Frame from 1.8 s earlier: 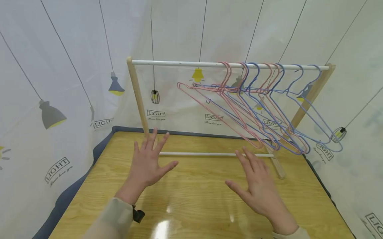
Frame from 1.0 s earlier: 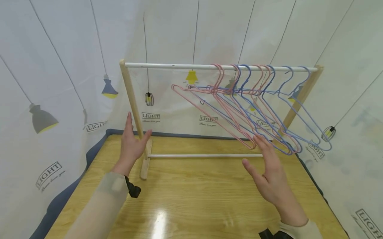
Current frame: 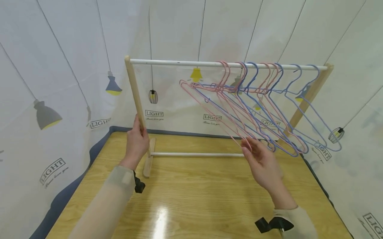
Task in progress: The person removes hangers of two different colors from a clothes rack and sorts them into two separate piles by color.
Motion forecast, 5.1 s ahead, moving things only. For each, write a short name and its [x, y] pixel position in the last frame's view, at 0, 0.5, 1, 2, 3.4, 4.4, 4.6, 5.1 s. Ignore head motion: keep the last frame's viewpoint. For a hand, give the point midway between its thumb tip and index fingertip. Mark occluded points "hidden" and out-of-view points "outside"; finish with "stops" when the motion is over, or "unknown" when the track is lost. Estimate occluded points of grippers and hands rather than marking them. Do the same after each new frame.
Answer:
pink wire hanger: [217, 106] [216, 106] [213, 106] [214, 104] [197, 181] [189, 199] [189, 203] [189, 203]
right hand: [242, 142] [241, 136] [245, 131] [253, 130] [240, 186] [231, 200] [231, 199] [244, 177]

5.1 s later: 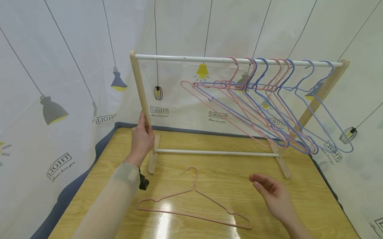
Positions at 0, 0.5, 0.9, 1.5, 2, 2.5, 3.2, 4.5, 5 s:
pink wire hanger: [227, 104] [227, 104] [227, 104] [226, 104] [223, 103] [233, 98] [233, 127] [196, 194] [194, 200]
right hand: [250, 176] [263, 153] [260, 142] [252, 133] [256, 130] [267, 128] [274, 153] [241, 200] [236, 202]

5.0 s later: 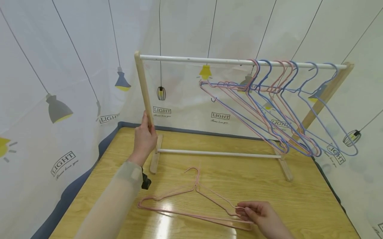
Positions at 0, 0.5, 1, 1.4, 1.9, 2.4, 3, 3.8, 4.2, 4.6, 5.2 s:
pink wire hanger: [247, 107] [247, 107] [247, 107] [244, 109] [243, 109] [235, 107] [241, 102] [216, 150] [204, 181] [201, 195] [200, 204]
right hand: [238, 203] [260, 175] [278, 155] [270, 145] [261, 140] [267, 137] [276, 134] [260, 172] [249, 189] [244, 200] [245, 195]

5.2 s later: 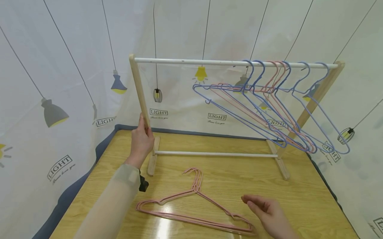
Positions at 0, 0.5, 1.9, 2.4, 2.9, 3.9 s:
blue wire hanger: [241, 106] [241, 106] [239, 106] [239, 108] [232, 107] [242, 147]
right hand: [242, 195] [263, 167] [274, 146] [267, 137] [272, 132] [289, 165]

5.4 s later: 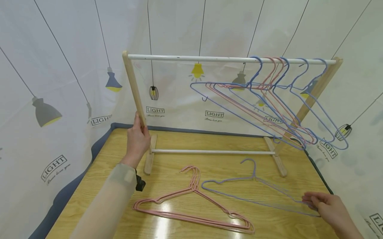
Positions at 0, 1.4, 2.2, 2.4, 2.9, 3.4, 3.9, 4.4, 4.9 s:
blue hanger with small hooks: [248, 106] [247, 106] [244, 108] [246, 102] [237, 109] [233, 142] [250, 160] [263, 180] [264, 189]
right hand: [302, 192] [283, 143] [290, 135] [295, 132] [296, 138] [292, 160] [306, 178] [314, 197] [316, 205]

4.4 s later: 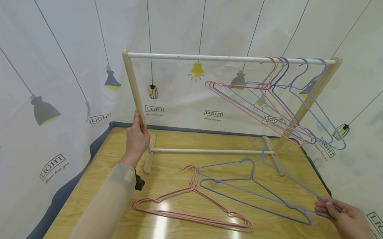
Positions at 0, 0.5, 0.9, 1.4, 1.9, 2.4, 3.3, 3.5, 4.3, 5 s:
blue hanger with small hooks: [262, 179] [263, 188] [255, 195] stops
pink wire hanger: [260, 104] [260, 104] [260, 104] [260, 104] [260, 104] [254, 107] [246, 104] [239, 105] [234, 118] [214, 165]
right hand: [312, 195] [314, 204] [312, 195] [303, 173] [298, 150] [279, 143] [270, 138] [274, 136] [280, 148] [262, 178]

